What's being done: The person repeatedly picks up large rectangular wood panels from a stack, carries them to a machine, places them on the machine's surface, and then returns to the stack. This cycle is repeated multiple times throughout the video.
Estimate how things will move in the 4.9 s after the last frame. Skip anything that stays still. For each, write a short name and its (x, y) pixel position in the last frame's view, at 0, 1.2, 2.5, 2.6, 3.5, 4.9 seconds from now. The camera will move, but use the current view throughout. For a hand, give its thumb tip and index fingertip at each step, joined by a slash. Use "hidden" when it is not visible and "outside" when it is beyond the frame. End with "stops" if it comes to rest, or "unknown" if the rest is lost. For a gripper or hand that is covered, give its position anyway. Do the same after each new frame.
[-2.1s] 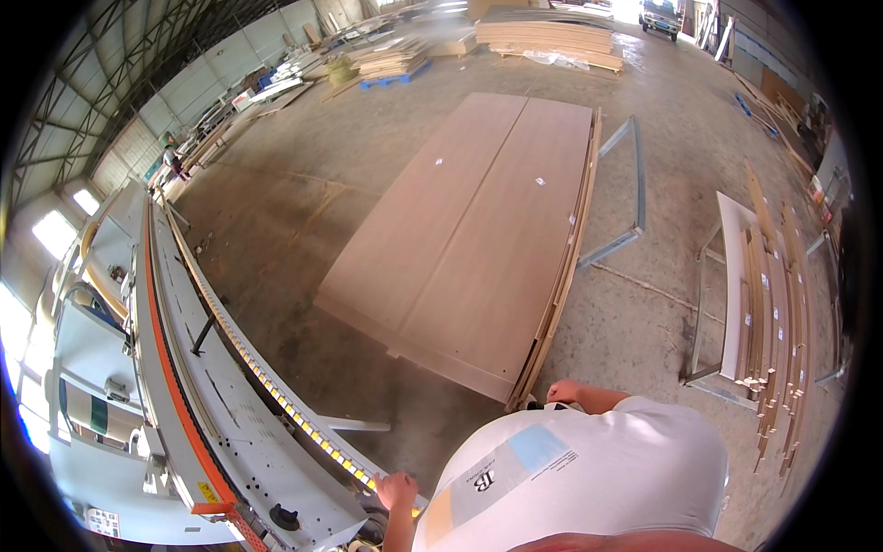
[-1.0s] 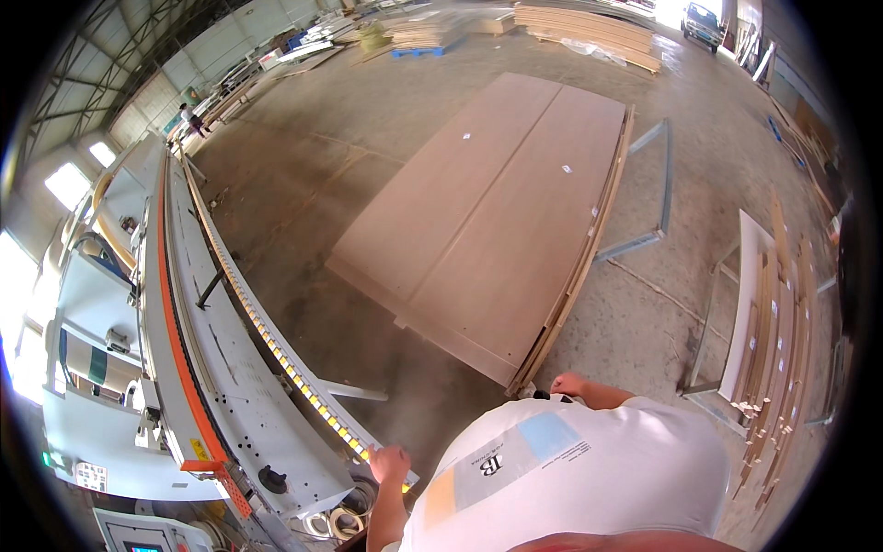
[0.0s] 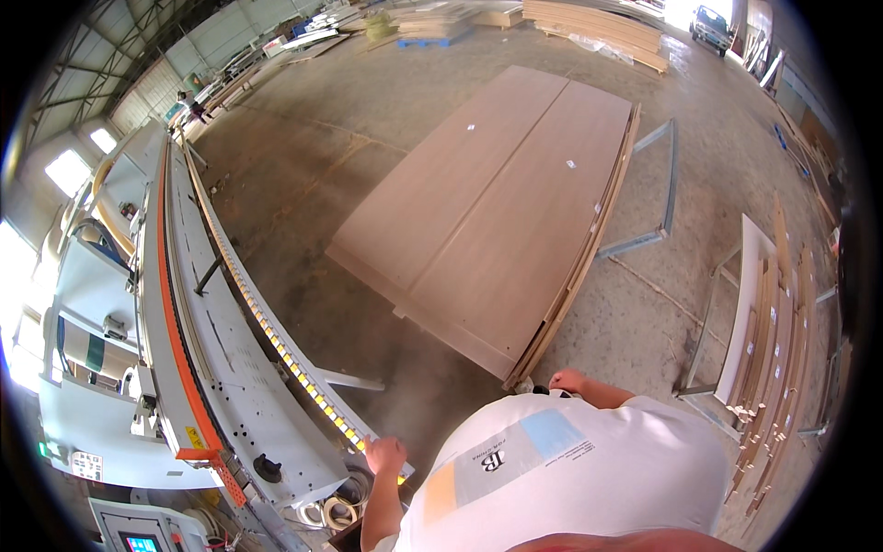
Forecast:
left hand: (398, 444)/(395, 447) (399, 443)/(396, 447) (397, 443)/(393, 446) (396, 443)/(393, 447) (393, 433)/(387, 426) (396, 444)/(392, 448)

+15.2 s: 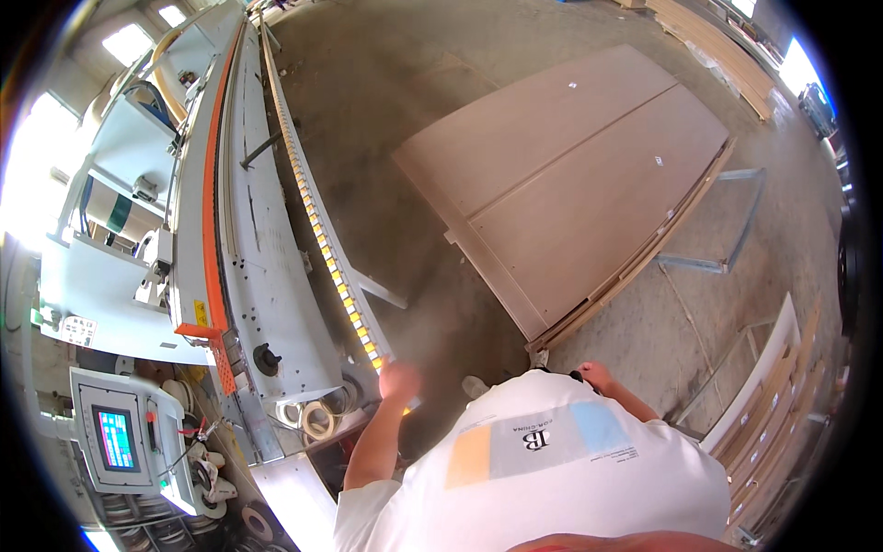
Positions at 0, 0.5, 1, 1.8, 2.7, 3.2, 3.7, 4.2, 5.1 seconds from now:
large brown wood panel: (600, 195) (600, 195) (600, 195) (559, 250) (555, 238) (559, 238) (587, 214) (605, 188) (556, 242)
left hand: (414, 374)/(411, 377) (414, 378)/(410, 383) (408, 377)/(406, 380) (403, 387)/(401, 385) (477, 236)/(470, 220) (471, 236)/(463, 227) (502, 278)/(495, 282) (525, 282)/(522, 285) (430, 366)/(432, 373)
right hand: (575, 374)/(577, 375) (568, 385)/(572, 388) (545, 359)/(544, 364) (556, 316)/(552, 330) (562, 315)/(554, 331) (561, 316)/(554, 329) (559, 329)/(553, 333) (558, 323)/(551, 330) (608, 301)/(602, 310)

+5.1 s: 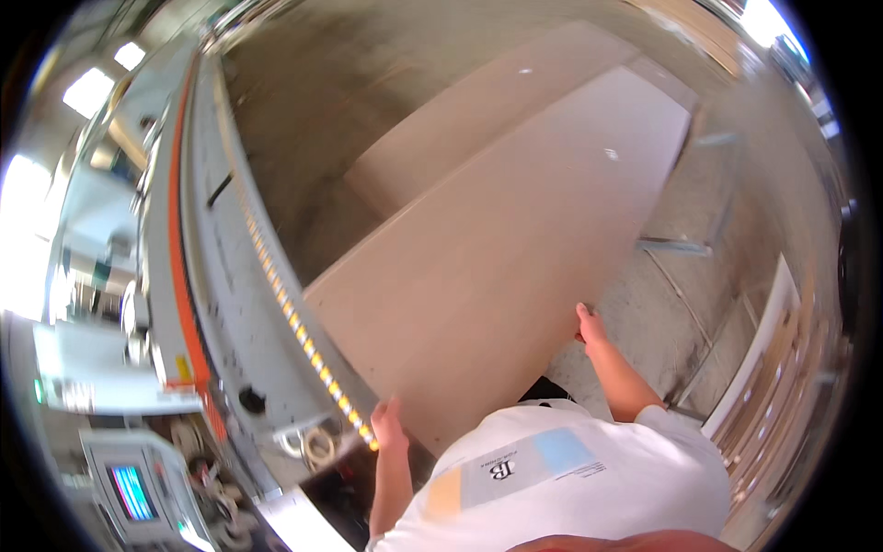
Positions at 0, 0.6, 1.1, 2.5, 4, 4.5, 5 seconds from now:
large brown wood panel: (517, 248) (399, 344) (386, 360) (428, 325) (381, 361) (361, 354) (343, 312)
left hand: (395, 396)/(397, 403) (283, 465)/(291, 464) (269, 476)/(260, 479) (351, 460)/(329, 459) (313, 474)/(299, 477) (296, 452)/(284, 455) (272, 414)/(261, 417)
right hand: (582, 303)/(576, 312) (459, 419)/(456, 423) (451, 430)/(457, 437) (598, 259)/(585, 269) (585, 277)/(579, 291) (562, 260)/(560, 273) (527, 231)/(529, 242)

